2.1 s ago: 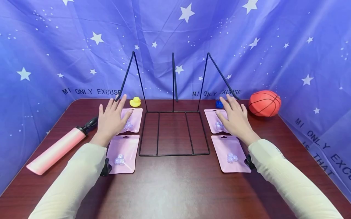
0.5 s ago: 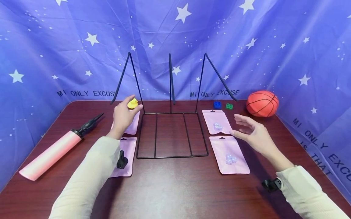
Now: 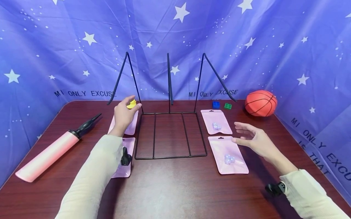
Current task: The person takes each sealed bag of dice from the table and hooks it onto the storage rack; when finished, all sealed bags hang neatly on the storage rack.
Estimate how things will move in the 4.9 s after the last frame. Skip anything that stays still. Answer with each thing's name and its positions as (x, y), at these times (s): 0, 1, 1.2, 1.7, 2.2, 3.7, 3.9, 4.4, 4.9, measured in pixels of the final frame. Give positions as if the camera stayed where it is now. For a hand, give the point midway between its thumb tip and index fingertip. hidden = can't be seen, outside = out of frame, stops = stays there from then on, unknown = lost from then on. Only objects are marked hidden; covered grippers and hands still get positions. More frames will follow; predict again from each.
right hand: (237, 132) (237, 142) (237, 142) (236, 144) (235, 144) (234, 148) stops

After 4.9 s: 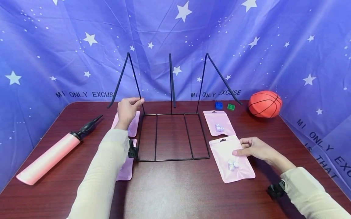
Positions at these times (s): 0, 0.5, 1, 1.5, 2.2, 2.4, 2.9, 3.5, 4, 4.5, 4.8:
pink sealed bag of dice: (231, 159) (230, 160) (227, 154) (227, 141) (236, 128) (239, 125) (233, 119) (227, 110) (222, 102) (217, 95) (215, 90)
right hand: (236, 152) (237, 152) (237, 149) (240, 138) (255, 125) (256, 122) (250, 116) (243, 108) (238, 98) (233, 91) (230, 87)

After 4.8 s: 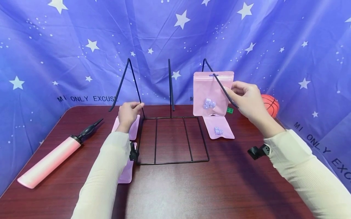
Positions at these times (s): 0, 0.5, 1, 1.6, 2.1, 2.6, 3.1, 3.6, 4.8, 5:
pink sealed bag of dice: (212, 94) (209, 88) (207, 83) (205, 81) stops
right hand: (227, 90) (223, 83) (220, 79) (218, 76) (217, 76) (217, 77) (222, 81) (230, 93) (230, 119) (230, 120)

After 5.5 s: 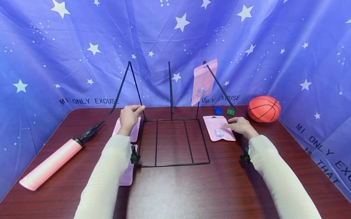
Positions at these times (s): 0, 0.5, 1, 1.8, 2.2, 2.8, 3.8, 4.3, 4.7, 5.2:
pink sealed bag of dice: (219, 128) (219, 129) (220, 129) (222, 129) (223, 127) (224, 124) (231, 119) (241, 117) (242, 118) (236, 129)
right hand: (229, 124) (228, 126) (230, 129) (230, 125) (233, 123) (235, 121) (245, 116) (255, 115) (257, 117) (254, 124)

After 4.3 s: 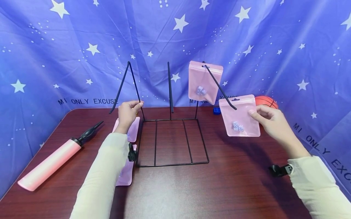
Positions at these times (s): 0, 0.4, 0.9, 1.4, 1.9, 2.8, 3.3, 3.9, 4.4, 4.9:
pink sealed bag of dice: (240, 116) (240, 117) (234, 127) (235, 125) (228, 121) (220, 111) (217, 104) (212, 96) (210, 93) (208, 92)
right hand: (253, 114) (255, 116) (252, 124) (254, 121) (245, 117) (236, 108) (231, 100) (227, 94) (226, 91) (224, 88)

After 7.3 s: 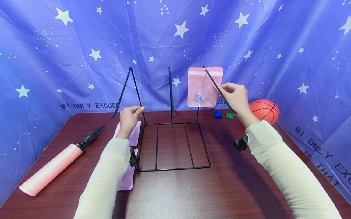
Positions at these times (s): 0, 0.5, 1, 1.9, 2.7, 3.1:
right hand: (218, 87) (218, 91) (220, 98) (217, 113) (209, 120) (206, 118)

